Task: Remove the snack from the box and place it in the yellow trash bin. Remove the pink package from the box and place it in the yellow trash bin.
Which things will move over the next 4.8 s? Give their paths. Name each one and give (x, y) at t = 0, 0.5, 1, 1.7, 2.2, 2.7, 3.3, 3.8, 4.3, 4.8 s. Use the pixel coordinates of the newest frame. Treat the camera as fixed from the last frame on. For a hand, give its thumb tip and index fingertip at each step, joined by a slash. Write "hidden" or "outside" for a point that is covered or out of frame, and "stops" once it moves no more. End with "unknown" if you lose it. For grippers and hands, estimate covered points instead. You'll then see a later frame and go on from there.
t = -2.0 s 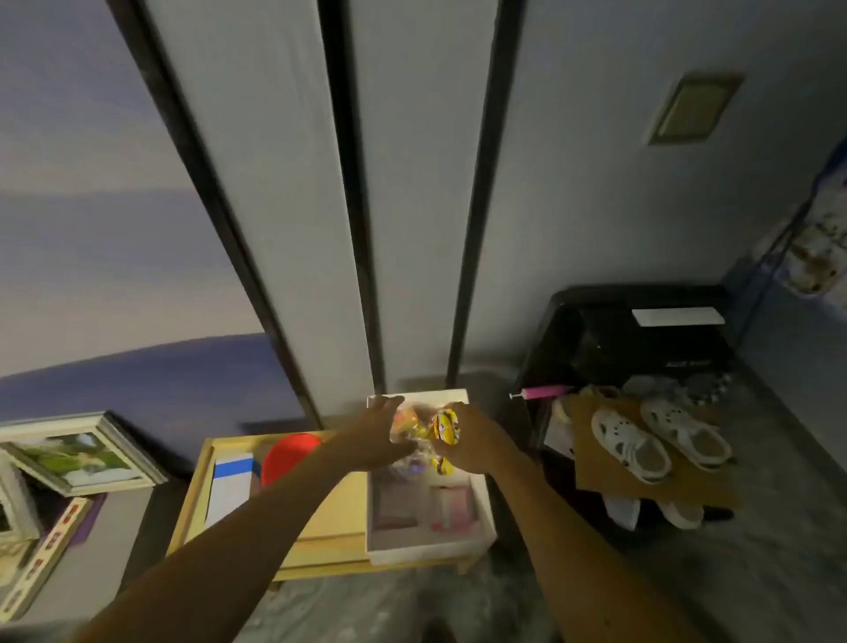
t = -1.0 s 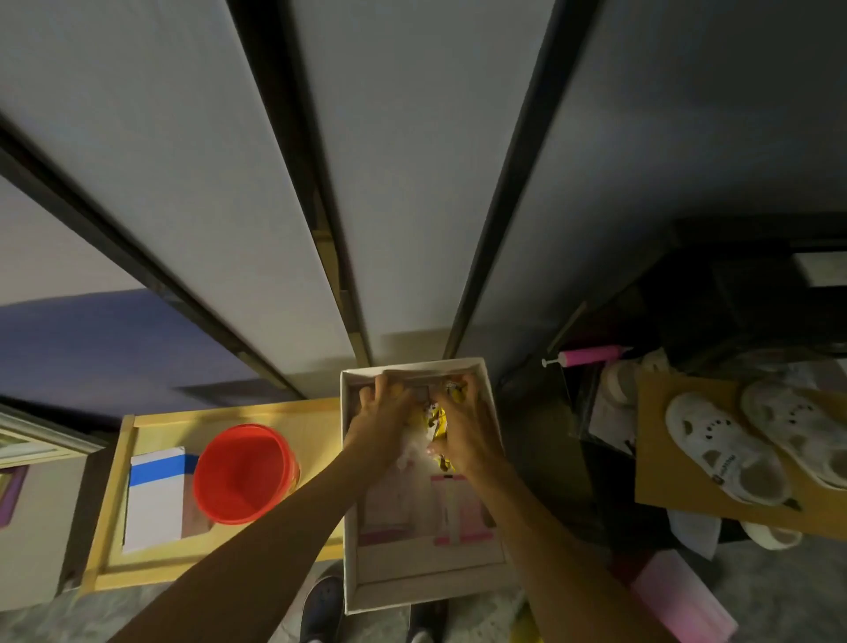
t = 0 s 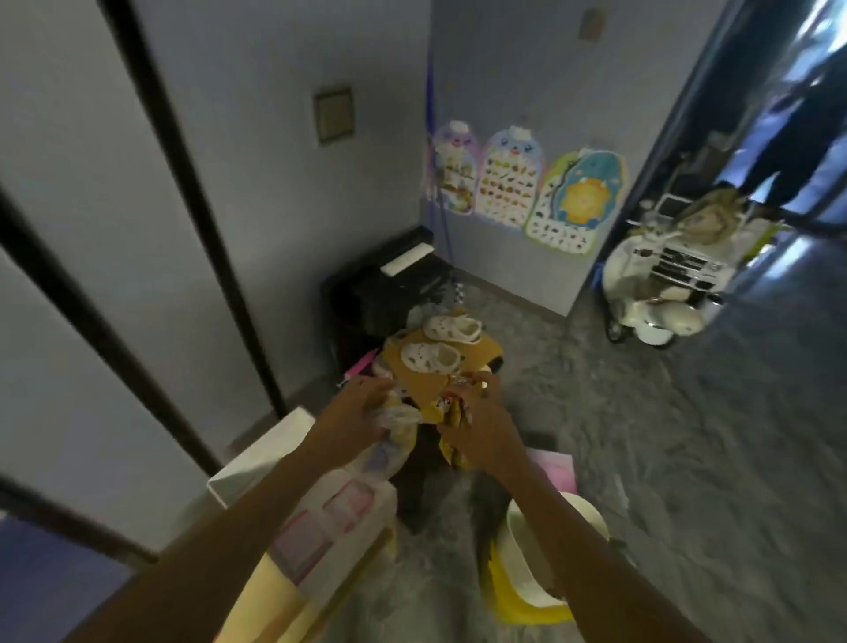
clear plastic snack bag: (390, 435) (598, 490) (555, 533) (556, 524) (546, 529) stops
yellow snack packet: (453, 422) (655, 509) (592, 552) (576, 534) (605, 532) stops
pink package: (299, 544) (299, 544) (299, 544) (299, 544) (299, 544) (299, 544) (299, 544) (299, 544) (302, 525) (265, 446)
pink package: (348, 505) (348, 505) (348, 505) (348, 505) (348, 505) (348, 505) (348, 505) (348, 505) (338, 507) (308, 437)
left hand: (389, 427)/(394, 386) (595, 475)/(599, 446) (546, 524)/(555, 496) (549, 521)/(546, 499) (611, 420)/(586, 373) (534, 321)/(481, 274) (267, 417)/(220, 391) (307, 497)/(267, 488) (323, 531)/(299, 518) (284, 473)/(271, 428)
right hand: (437, 426)/(443, 394) (638, 513)/(642, 483) (582, 548)/(583, 530) (558, 541)/(568, 516) (640, 446)/(674, 409) (591, 318)/(605, 269) (306, 410)/(306, 357) (302, 493)/(310, 458) (334, 534)/(341, 503) (299, 452)/(301, 431)

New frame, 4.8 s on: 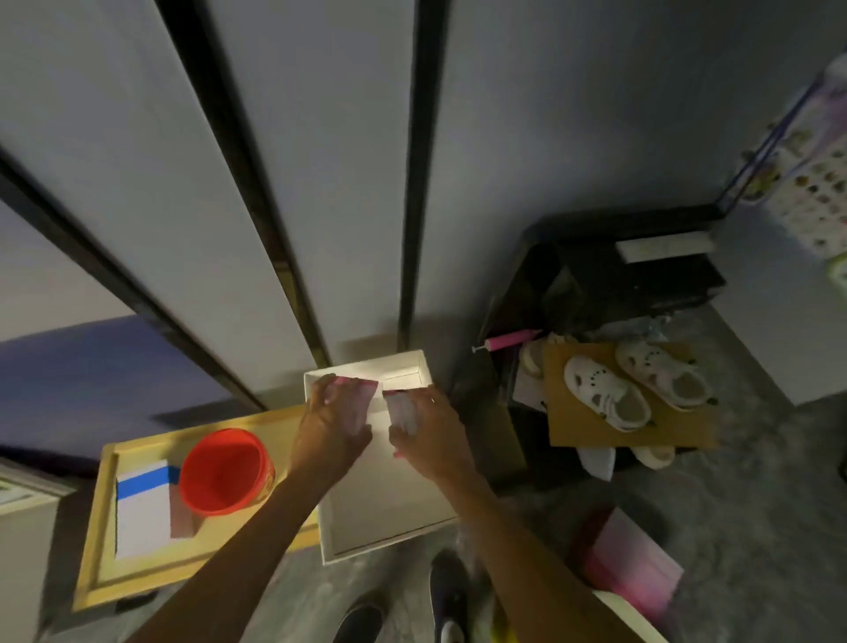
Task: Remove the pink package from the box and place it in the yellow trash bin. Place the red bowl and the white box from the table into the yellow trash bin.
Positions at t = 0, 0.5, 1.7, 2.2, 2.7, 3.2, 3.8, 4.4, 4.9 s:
pink package: (355, 402) (584, 457) outside outside stops
pink package: (401, 412) (622, 489) outside outside stops
small white box with blue stripe: (146, 508) (146, 508) (146, 508) (146, 508) (146, 508) (146, 508) (146, 508) (146, 508) (146, 528)
red bowl: (226, 472) (226, 472) (226, 472) (226, 472) (226, 472) (226, 472) (226, 472) (226, 472) (217, 490)
left hand: (362, 435)/(369, 384) (581, 472)/(596, 447) outside outside/(750, 619) outside outside/(832, 553) outside (101, 557)/(34, 507) (193, 541)/(114, 520)
right hand: (386, 421)/(397, 397) (594, 488)/(623, 456) outside outside outside outside outside/(70, 534) (133, 552)/(196, 433) (183, 543)/(217, 447)

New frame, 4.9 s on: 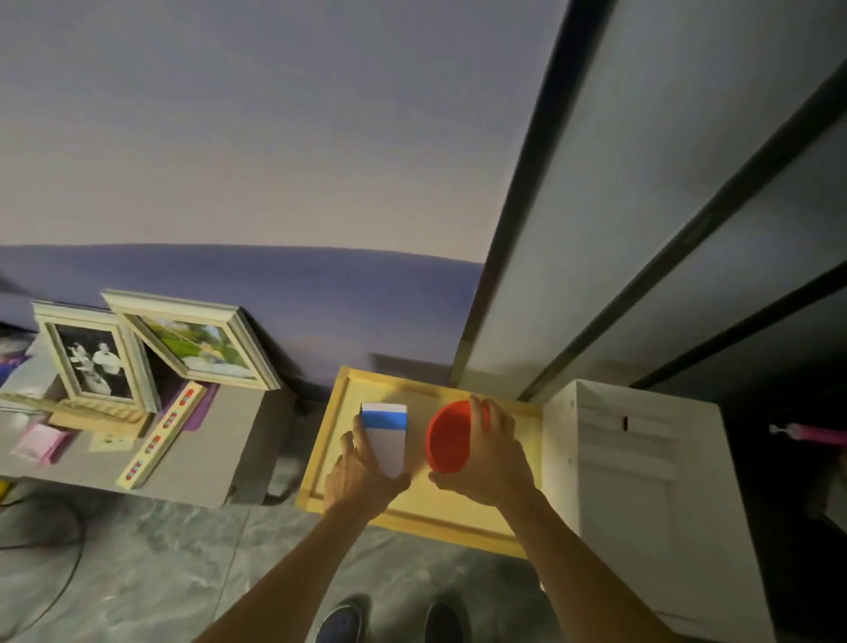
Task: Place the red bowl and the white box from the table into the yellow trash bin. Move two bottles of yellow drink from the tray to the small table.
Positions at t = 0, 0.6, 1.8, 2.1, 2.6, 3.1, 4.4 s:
small white box with blue stripe: (384, 437) (420, 372) outside outside outside outside hidden
red bowl: (454, 437) (546, 400) outside outside outside outside hidden
left hand: (421, 475)/(359, 413) (423, 438)/(399, 353) outside outside outside outside unknown
right hand: (423, 475)/(469, 396) (490, 444)/(585, 346) outside outside outside outside unknown

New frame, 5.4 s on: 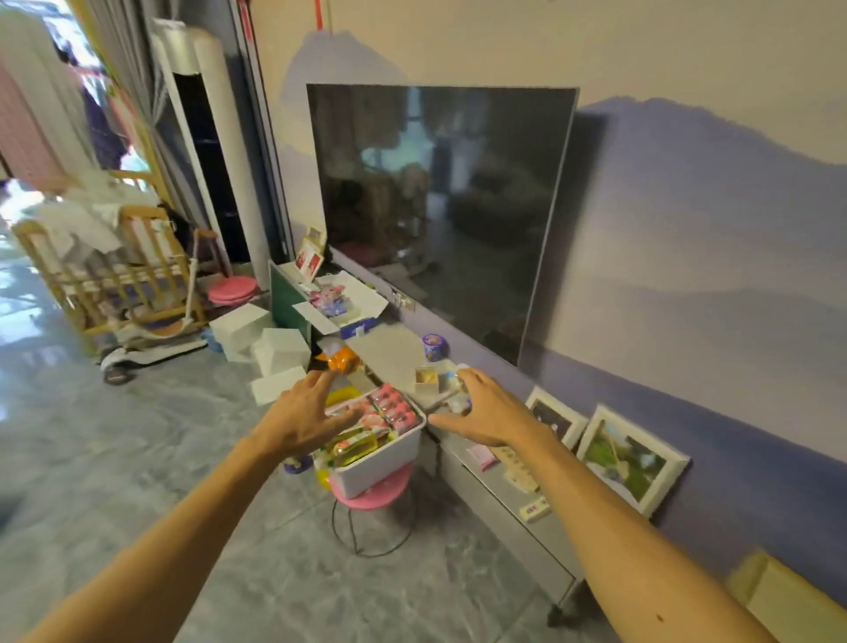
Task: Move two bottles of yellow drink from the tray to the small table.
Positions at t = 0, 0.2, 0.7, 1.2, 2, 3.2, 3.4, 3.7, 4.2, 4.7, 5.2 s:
bottle of yellow drink: (351, 441) (351, 441) (351, 441) (351, 441) (338, 418) (602, 416) (711, 483) outside outside outside outside
bottle of yellow drink: (359, 452) (359, 452) (359, 452) (359, 452) (359, 430) (656, 445) (812, 547) outside outside outside outside
left hand: (369, 406)/(344, 367) (336, 411)/(310, 385) (328, 407)/(307, 397) (327, 443)/(315, 428) (339, 412)/(333, 415) (616, 401)/(622, 393) (734, 470)/(737, 460) outside outside outside outside
right hand: (427, 418)/(458, 369) (383, 410)/(403, 372) (341, 408)/(357, 385) (339, 467)/(346, 434) (364, 446)/(372, 423) (624, 447)/(678, 461) (771, 542)/(826, 571) outside outside outside outside

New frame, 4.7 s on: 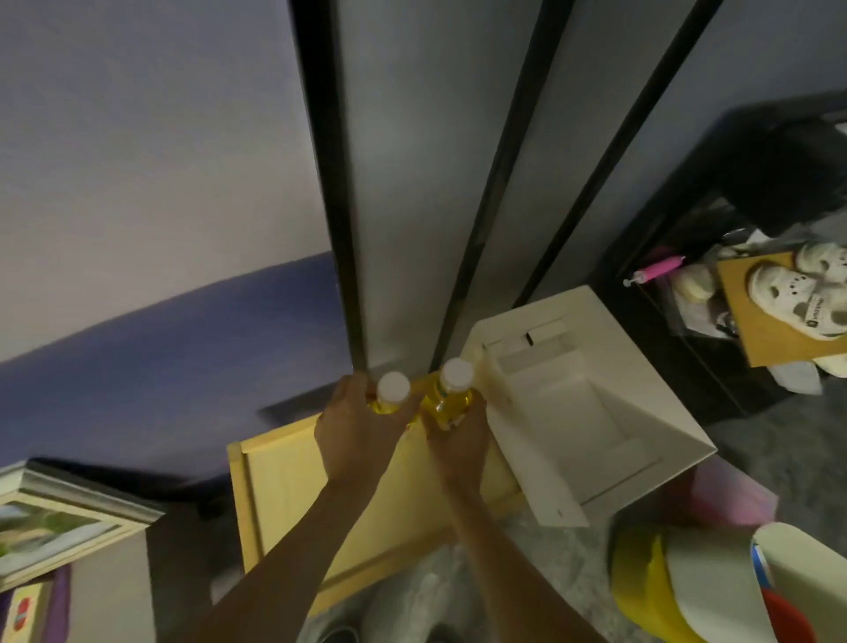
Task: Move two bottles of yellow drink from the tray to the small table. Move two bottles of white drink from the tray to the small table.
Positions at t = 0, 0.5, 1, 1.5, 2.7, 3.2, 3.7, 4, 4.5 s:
bottle of yellow drink: (390, 398) (404, 391) (415, 388) stops
bottle of yellow drink: (450, 394) (451, 382) (462, 369) stops
left hand: (422, 391)/(381, 392) (418, 417)/(385, 385) (419, 423)/(377, 383) (310, 451)/(261, 287) unknown
right hand: (428, 401)/(457, 392) (427, 406)/(453, 393) (438, 403)/(463, 391) (435, 435)/(538, 277) unknown

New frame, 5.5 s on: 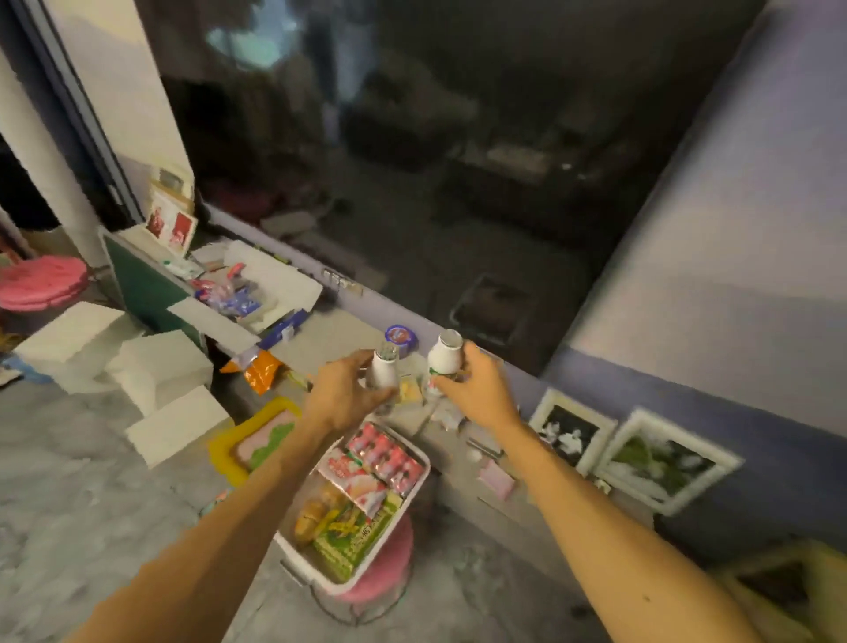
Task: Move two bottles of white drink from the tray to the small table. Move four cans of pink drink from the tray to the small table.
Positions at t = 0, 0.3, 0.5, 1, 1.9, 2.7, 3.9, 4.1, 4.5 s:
bottle of white drink: (384, 370) (605, 399) (832, 485) outside outside outside hidden hidden hidden
bottle of white drink: (445, 359) (692, 418) outside outside outside outside hidden hidden hidden
left hand: (397, 388)/(386, 356) (618, 437)/(607, 392) outside/(838, 480) outside outside outside outside outside/(844, 535) outside/(452, 625)
right hand: (430, 380)/(446, 353) (668, 432)/(701, 399) outside outside outside outside outside outside (693, 619)/(623, 475)

